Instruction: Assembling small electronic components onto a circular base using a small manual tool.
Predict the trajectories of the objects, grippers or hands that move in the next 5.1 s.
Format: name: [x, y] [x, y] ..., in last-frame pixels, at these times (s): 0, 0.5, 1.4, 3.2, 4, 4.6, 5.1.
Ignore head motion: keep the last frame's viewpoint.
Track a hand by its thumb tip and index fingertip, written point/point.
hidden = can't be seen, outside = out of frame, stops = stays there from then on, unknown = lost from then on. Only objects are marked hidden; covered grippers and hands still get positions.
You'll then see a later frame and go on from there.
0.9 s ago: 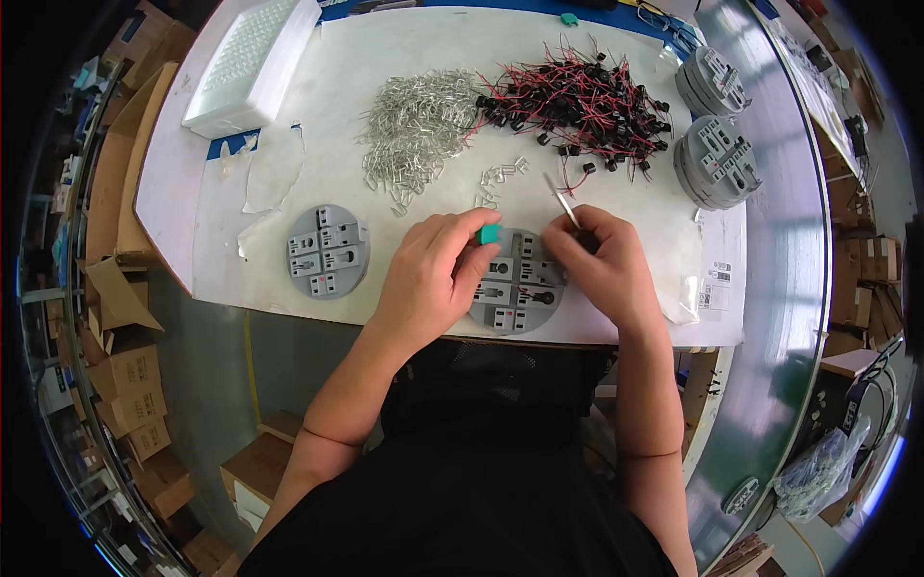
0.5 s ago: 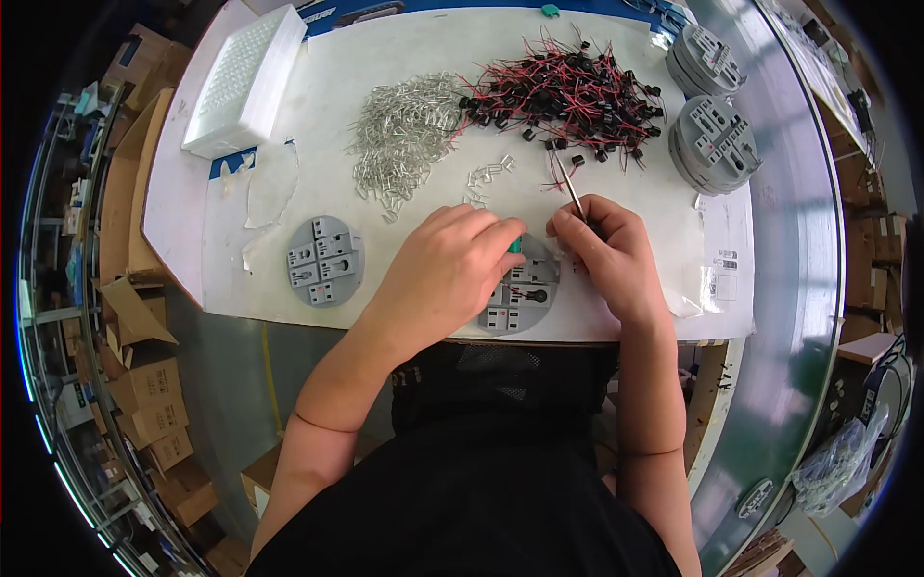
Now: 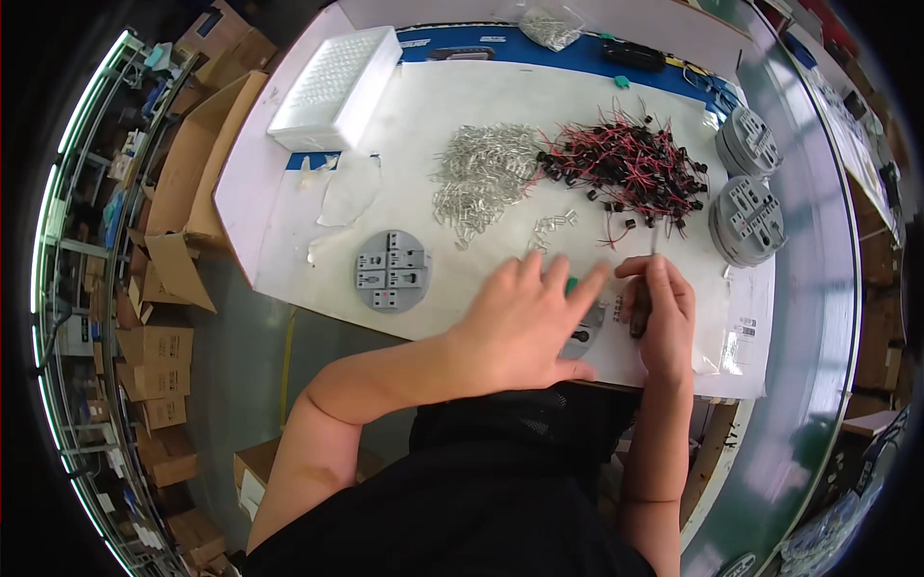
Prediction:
gray circular base: [563, 314] [546, 310] [543, 308] [542, 310] [820, 338] [732, 375] [732, 375]
gray circular base: [393, 271] [393, 271] [393, 271] [393, 271] [393, 271] [384, 294] [566, 316]
small teal plastic block: [572, 286] hidden hidden hidden [391, 278] [374, 255] hidden
slim metal hand tool: [651, 260] [641, 264] hidden [549, 345] [533, 270] [522, 225] [627, 190]
left hand: [572, 347]/[599, 271] [549, 365]/[524, 252] [545, 367]/[541, 257] [506, 331]/[525, 274] [415, 314]/[401, 261] [402, 344]/[377, 233] [556, 370]/[579, 272]
right hand: [643, 256]/[619, 268] [646, 267]/[638, 249] [570, 336]/[595, 343] [544, 371]/[566, 335] [833, 309]/[838, 305] [548, 243]/[538, 234] [595, 226]/[598, 218]

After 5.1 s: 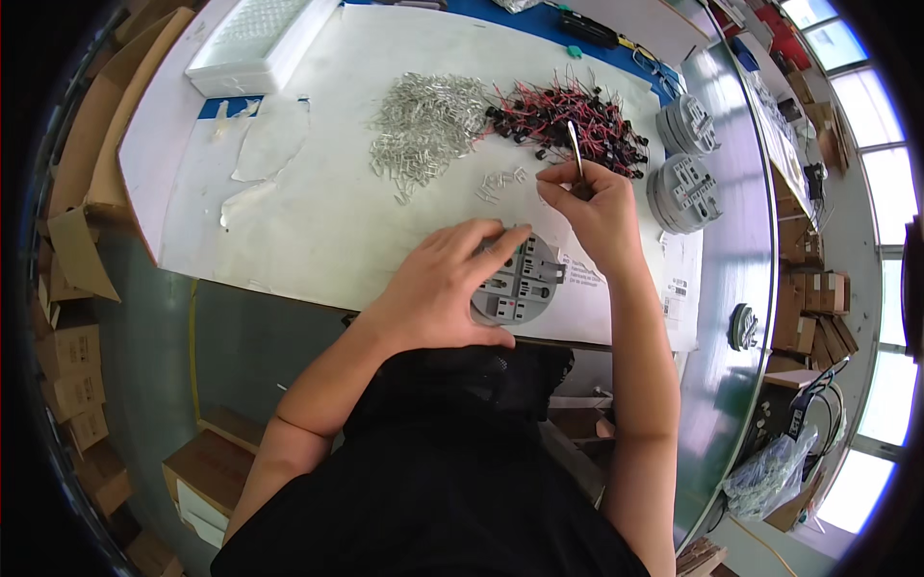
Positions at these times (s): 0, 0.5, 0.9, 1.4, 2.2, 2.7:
small teal plastic block: hidden hidden hidden [509, 264] [504, 244] [495, 243]
slim metal hand tool: [577, 156] [586, 180] [563, 214] [558, 217] [569, 224] [555, 223]
left hand: [504, 334]/[532, 233] [502, 330]/[525, 233] [503, 328]/[522, 229] [504, 327]/[524, 228] [506, 299]/[513, 230] [491, 262]/[507, 232]
right hand: [542, 188]/[543, 180] [564, 211]/[568, 210] [543, 238]/[548, 240] [540, 241]/[550, 248] [546, 242]/[549, 247] [530, 254]/[534, 250]

